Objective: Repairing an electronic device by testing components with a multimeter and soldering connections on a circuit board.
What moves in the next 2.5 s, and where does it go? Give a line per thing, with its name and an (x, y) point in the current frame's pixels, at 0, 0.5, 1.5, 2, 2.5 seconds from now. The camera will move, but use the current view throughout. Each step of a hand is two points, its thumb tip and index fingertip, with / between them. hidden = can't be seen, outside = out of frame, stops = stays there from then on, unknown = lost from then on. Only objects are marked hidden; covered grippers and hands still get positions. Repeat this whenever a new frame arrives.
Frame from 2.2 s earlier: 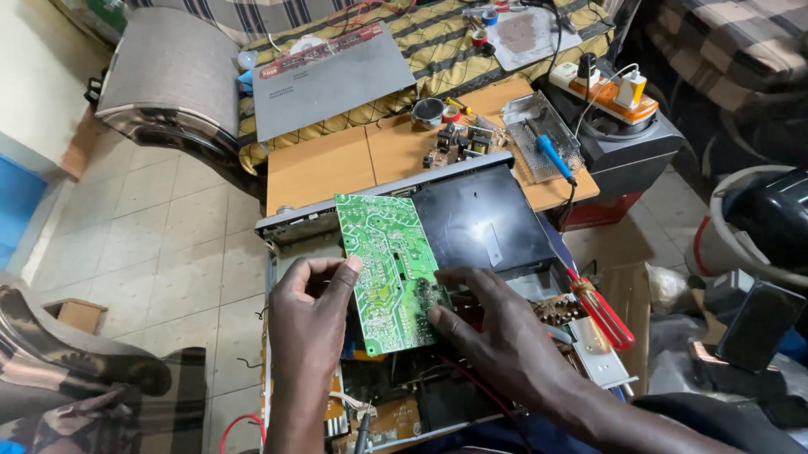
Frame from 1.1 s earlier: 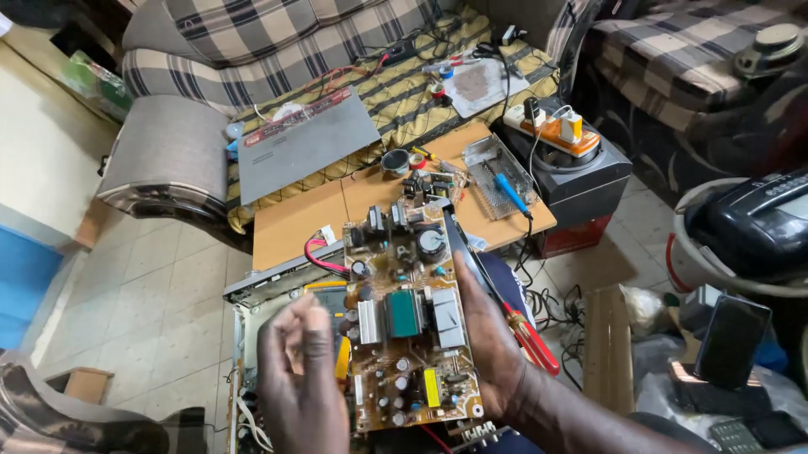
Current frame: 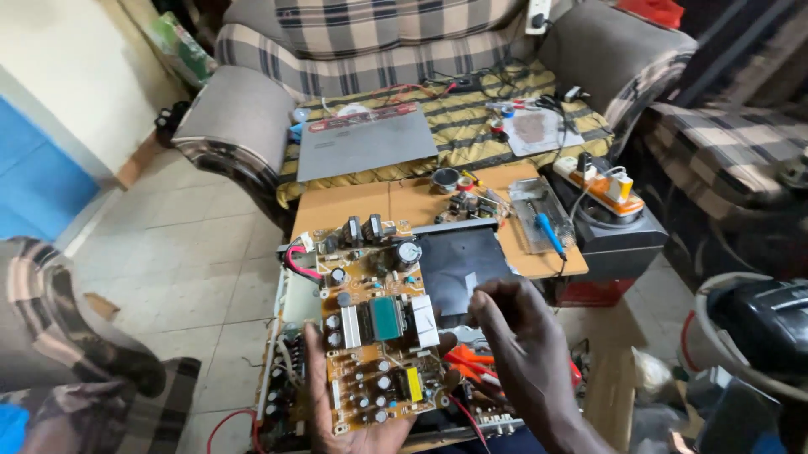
green and brown circuit board: (376, 325) (369, 342) (374, 346) (373, 339) (374, 348)
left hand: (307, 336)/(367, 294) (295, 346)/(370, 294) (305, 349)/(364, 309) (309, 341)/(395, 315) (304, 351)/(345, 322)
right hand: (477, 303)/(475, 306) (450, 397)/(443, 370) (441, 404)/(439, 399) (442, 395)/(443, 392) (439, 404)/(442, 388)

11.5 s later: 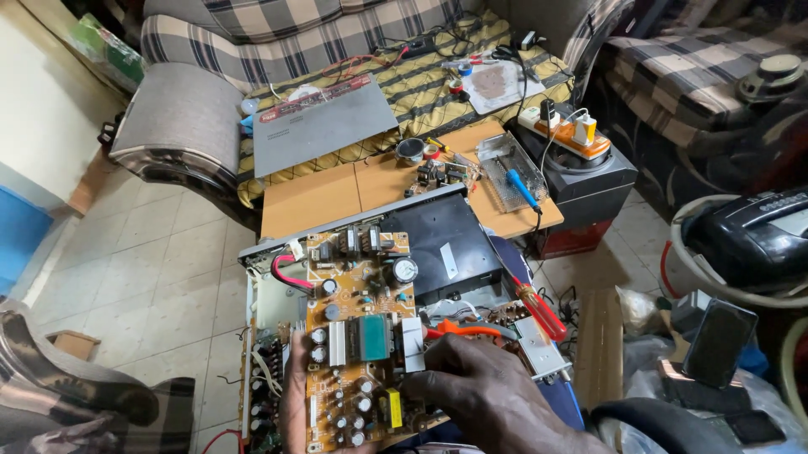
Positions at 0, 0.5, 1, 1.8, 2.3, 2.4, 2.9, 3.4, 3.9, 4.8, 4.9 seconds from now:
green and brown circuit board: (360, 338) (352, 335) (350, 336) (331, 279) (382, 236) (387, 237) (408, 254) (420, 260) stops
right hand: outside/(401, 385) (432, 370)/(426, 358) (422, 386)/(422, 376) (378, 406)/(358, 354) (433, 282)/(443, 233) (435, 282)/(445, 235) (449, 295)/(450, 254) (458, 305)/(469, 264) (477, 303)/(480, 297) (460, 368)/(453, 369) (457, 368)/(458, 371)

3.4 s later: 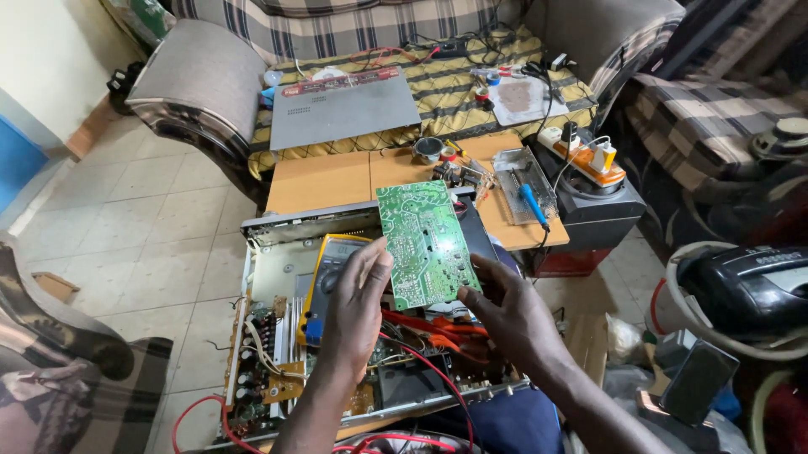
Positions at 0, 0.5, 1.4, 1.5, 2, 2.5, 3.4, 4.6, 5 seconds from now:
thin solder wire: hidden hidden hidden hidden hidden hidden hidden (400, 346) (380, 306)
left hand: (384, 260)/(383, 238) (395, 302)/(393, 298) (380, 315)/(386, 316) (379, 314)/(386, 316) (391, 318)/(382, 305) (389, 319)/(382, 311) (332, 274)/(349, 301) (400, 347)/(395, 371) (379, 300)/(383, 308)
right hand: (458, 291)/(473, 256) (477, 293)/(480, 288) (448, 355)/(442, 355) (445, 354)/(447, 357) (447, 360)/(440, 348) (443, 359)/(446, 360) (459, 335)/(452, 337) (402, 353)/(402, 344) (477, 277)/(476, 280)

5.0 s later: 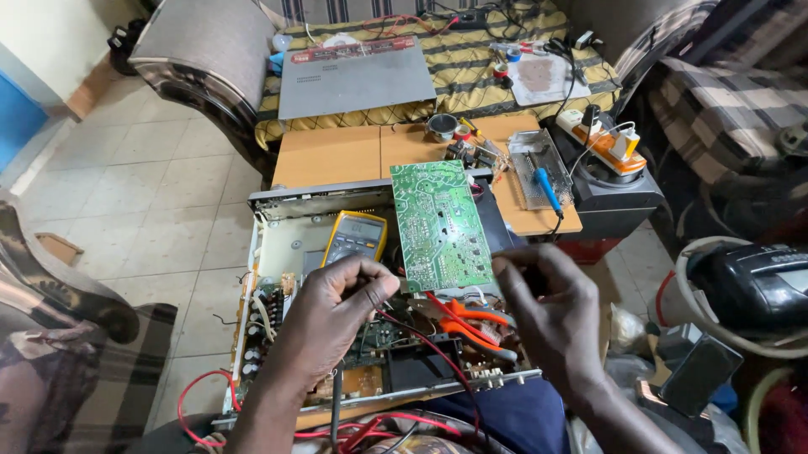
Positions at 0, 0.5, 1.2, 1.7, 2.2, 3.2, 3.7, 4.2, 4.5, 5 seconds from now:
blue soldering iron: (544, 183) (544, 183) (539, 171) (538, 173) (541, 173) (546, 175) (546, 138) (529, 227) (533, 228) (520, 230)
thin solder wire: (394, 290) hidden hidden hidden hidden hidden hidden (388, 260) stops
left hand: (394, 284)/(397, 293) (389, 249)/(393, 257) (402, 239)/(405, 248) (402, 238)/(407, 250) (402, 240)/(406, 250) (401, 239)/(405, 251) (400, 242)/(404, 254) (401, 262)/(397, 266) stops
right hand: (496, 266)/(494, 269) (554, 223)/(551, 224) (541, 196)/(529, 199) (548, 180)/(539, 182) (564, 195)/(544, 188) (569, 201)/(553, 189) (572, 146)/(567, 151) (566, 200)/(567, 209) (563, 201)/(566, 211) (546, 204)/(548, 214)

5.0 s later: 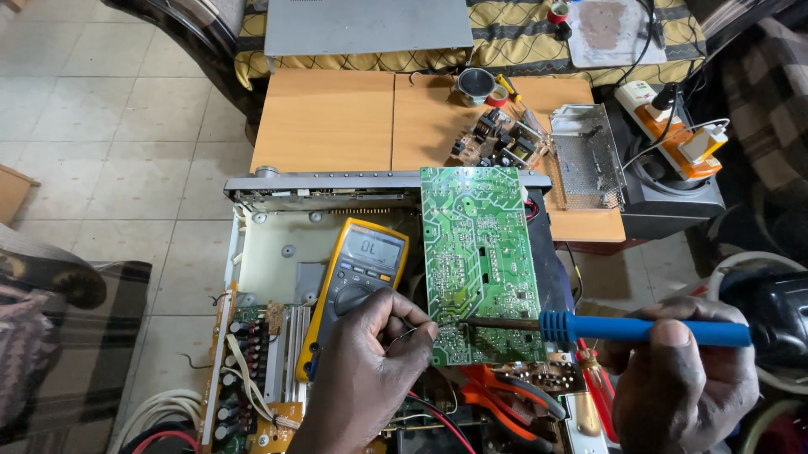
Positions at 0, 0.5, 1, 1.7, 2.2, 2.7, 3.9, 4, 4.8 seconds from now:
blue soldering iron: (606, 328) (598, 326) (597, 325) (620, 321) (599, 323) (605, 324) (601, 322) (605, 325) (611, 345)
thin solder wire: (418, 329) (421, 327) (422, 328) (417, 327) (421, 328) (422, 326) (425, 327) (429, 326) (435, 337)
right hand: (672, 324)/(657, 320) (661, 322)/(649, 319) (662, 322)/(648, 315) (686, 320)/(678, 314) (666, 320)/(659, 313) (674, 320)/(661, 312) (680, 318)/(657, 316) (679, 322)/(659, 319) (695, 341)/(668, 339)

